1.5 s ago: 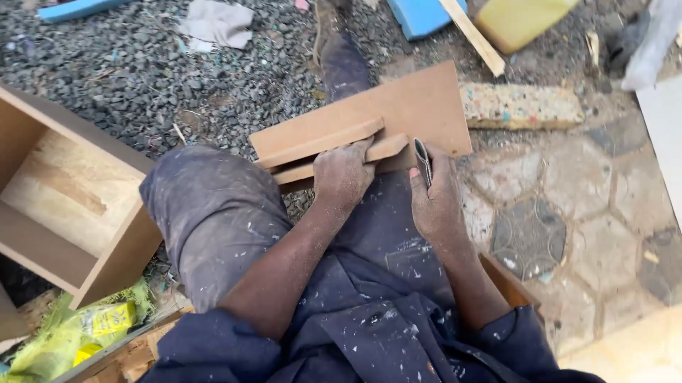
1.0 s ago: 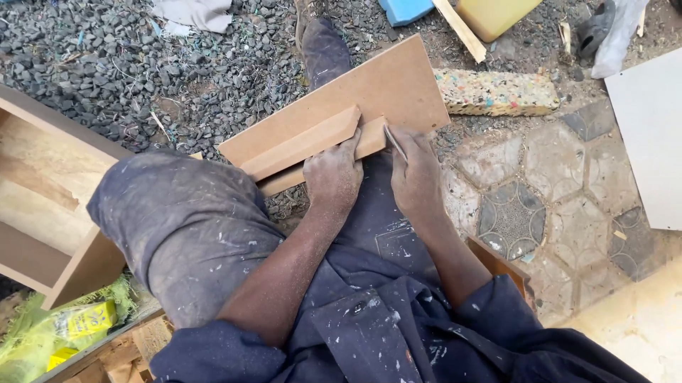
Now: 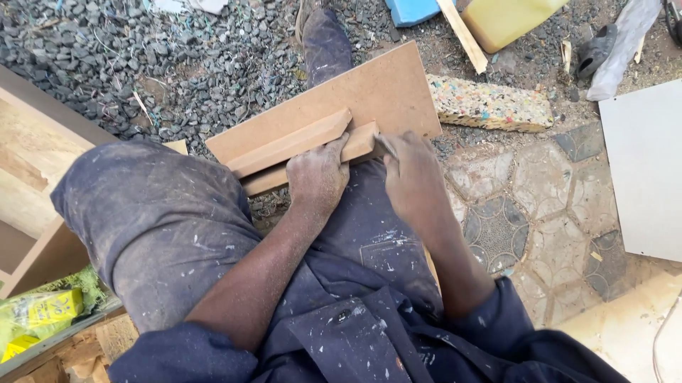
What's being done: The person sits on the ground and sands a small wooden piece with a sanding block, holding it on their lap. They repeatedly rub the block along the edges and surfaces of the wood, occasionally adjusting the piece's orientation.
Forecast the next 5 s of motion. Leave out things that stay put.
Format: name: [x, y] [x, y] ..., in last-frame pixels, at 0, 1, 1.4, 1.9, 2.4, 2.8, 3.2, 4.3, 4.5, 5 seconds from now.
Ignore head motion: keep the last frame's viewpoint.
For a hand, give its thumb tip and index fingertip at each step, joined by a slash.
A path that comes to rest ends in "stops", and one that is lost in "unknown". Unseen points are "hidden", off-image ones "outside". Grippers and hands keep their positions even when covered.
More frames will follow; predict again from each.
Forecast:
wooden panel with two raised strips: [325, 124] [325, 125] [314, 141] [318, 136] [311, 146] [297, 156] [298, 157] [304, 153] [305, 150] [310, 148]
dark folded sandpaper block: [386, 147] [384, 144] [382, 135] [388, 130] [388, 128] [379, 139] [375, 138] [380, 126] [369, 125] [380, 137]
left hand: [340, 161]/[345, 136] [340, 156]/[346, 137] [340, 153]/[338, 147] [338, 145]/[336, 142] [340, 133]/[340, 135] [344, 144]/[340, 144] [341, 145]/[340, 147] [338, 151]/[338, 150] [340, 149]/[338, 148] [341, 147]/[338, 144]
right hand: [392, 154]/[380, 145] [385, 155]/[381, 145] [380, 147]/[379, 134] [386, 142]/[387, 129] [383, 140]/[385, 130] [365, 146]/[367, 135] [361, 147]/[362, 150] [399, 134]/[386, 136] [391, 137]/[376, 134] [369, 156]/[382, 134]

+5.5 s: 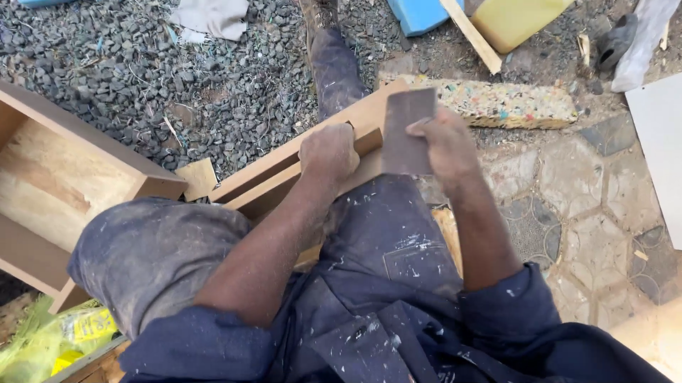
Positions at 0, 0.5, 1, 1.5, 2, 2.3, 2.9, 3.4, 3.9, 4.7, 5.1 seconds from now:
wooden panel with two raised strips: [318, 157] [333, 148] [333, 148] [331, 156] [333, 140] [328, 144] [324, 143] [324, 145] [322, 142] [321, 153] [317, 152]
dark folded sandpaper block: [408, 132] [417, 151] [403, 143] [392, 148] [398, 145] [404, 149] [396, 160] [389, 149] [384, 161] [387, 145] [402, 143]
left hand: [345, 148]/[343, 146] [341, 155]/[340, 145] [347, 160]/[345, 153] [371, 158]/[350, 160] [365, 162]/[358, 151] [366, 174]/[358, 167] [360, 169]/[358, 149] [356, 168]/[350, 145] [356, 169]/[346, 144] [357, 166]/[343, 149] [358, 164]/[343, 149]
right hand: [413, 124]/[411, 121] [417, 145]/[422, 123] [399, 143]/[409, 132] [380, 162]/[387, 144] [396, 158]/[400, 149] [395, 157]/[401, 158] [392, 166]/[391, 164] [387, 156]/[386, 155] [381, 163]/[374, 159] [382, 155]/[388, 159] [397, 143]/[395, 151]

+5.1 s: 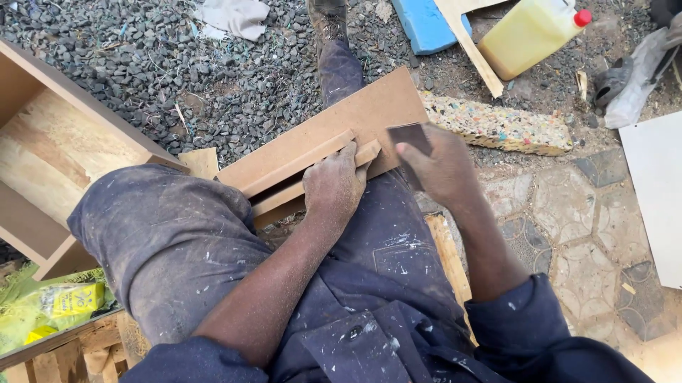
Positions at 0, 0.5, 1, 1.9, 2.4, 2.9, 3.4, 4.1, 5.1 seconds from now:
dark folded sandpaper block: [409, 146] [386, 148] [385, 152] [383, 156] [387, 149] [438, 134] [402, 135] [388, 130] [367, 148]
left hand: [365, 164]/[351, 150] [364, 163]/[352, 156] [358, 163]/[349, 159] [363, 161]/[348, 157] [360, 160]/[347, 156] [363, 159]/[348, 153] [366, 162]/[350, 160] [358, 165]/[348, 166] [358, 166]/[348, 167]
right hand: [404, 145]/[402, 153] [381, 156]/[382, 157] [382, 161]/[382, 161] [382, 165]/[379, 162] [383, 160]/[385, 156] [427, 127]/[435, 116] [402, 142]/[398, 137] [394, 133]/[381, 128] [381, 144]/[376, 158]

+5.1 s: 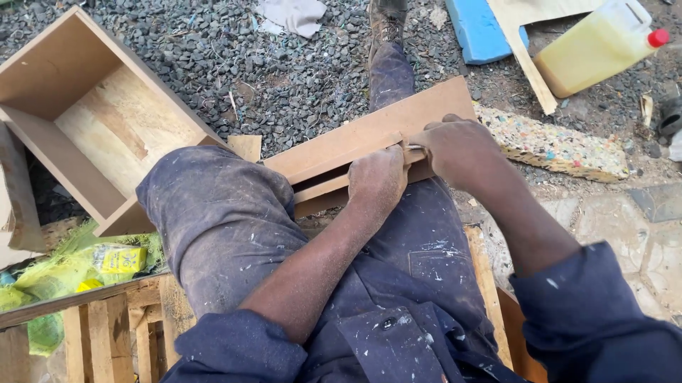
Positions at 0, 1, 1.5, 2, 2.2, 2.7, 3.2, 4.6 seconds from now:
dark folded sandpaper block: [416, 147] [423, 132] [415, 132] [430, 145] [430, 133] [440, 155] [429, 159] [429, 157]
left hand: [402, 165]/[392, 166] [402, 160]/[388, 156] [399, 159]/[385, 154] [387, 150]/[387, 146] [382, 155]/[382, 150] [399, 158]/[392, 149] [395, 174]/[397, 150] [394, 174]/[395, 152]
right hand: [431, 144]/[423, 158] [434, 144]/[425, 130] [435, 146]/[428, 143] [428, 138]/[429, 139] [427, 134]/[428, 134] [433, 166]/[438, 159] [429, 165]/[421, 158] [426, 164]/[426, 160]

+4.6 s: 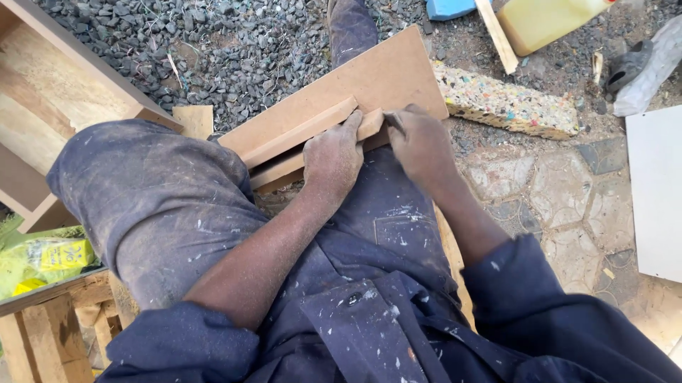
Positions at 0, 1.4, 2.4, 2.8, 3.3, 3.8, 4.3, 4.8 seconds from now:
dark folded sandpaper block: [393, 121] [396, 143] [393, 119] [392, 127] [394, 122] [399, 132] [405, 137] [429, 129]
left hand: [358, 140]/[358, 116] [360, 138]/[350, 132] [358, 139]/[351, 132] [359, 138]/[352, 130] [358, 139]/[351, 130] [359, 137]/[352, 127] [360, 136]/[353, 128] [364, 128]/[357, 122]
right hand: [390, 129]/[390, 125] [388, 142]/[388, 121] [389, 125]/[388, 124] [388, 132]/[392, 140] [392, 130]/[391, 131] [391, 127]/[392, 130] [402, 122]/[399, 129] [422, 127]/[427, 118]

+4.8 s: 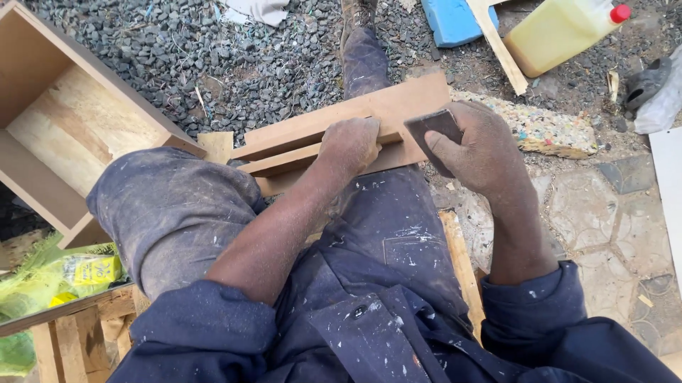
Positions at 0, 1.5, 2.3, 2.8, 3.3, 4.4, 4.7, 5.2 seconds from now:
wooden panel with two raised strips: [346, 137] [334, 139] [345, 159] [346, 158] [350, 149] [301, 170] [303, 162] [299, 171]
dark folded sandpaper block: [435, 139] [401, 159] [423, 130] [422, 127] [418, 122] [364, 125] [365, 127] [358, 127]
left hand: [375, 143]/[369, 138] [356, 134]/[351, 135] [367, 140]/[359, 147] [379, 157]/[370, 159] [363, 161]/[352, 137] [362, 161]/[327, 143] [335, 148]/[329, 145] [341, 140]/[328, 139]
right hand: [428, 138]/[433, 130] [406, 113]/[399, 119] [432, 85]/[428, 105] [433, 81]/[423, 103] [424, 77]/[419, 95] [378, 85]/[373, 85] [379, 78]/[369, 92] [369, 79]/[360, 100]

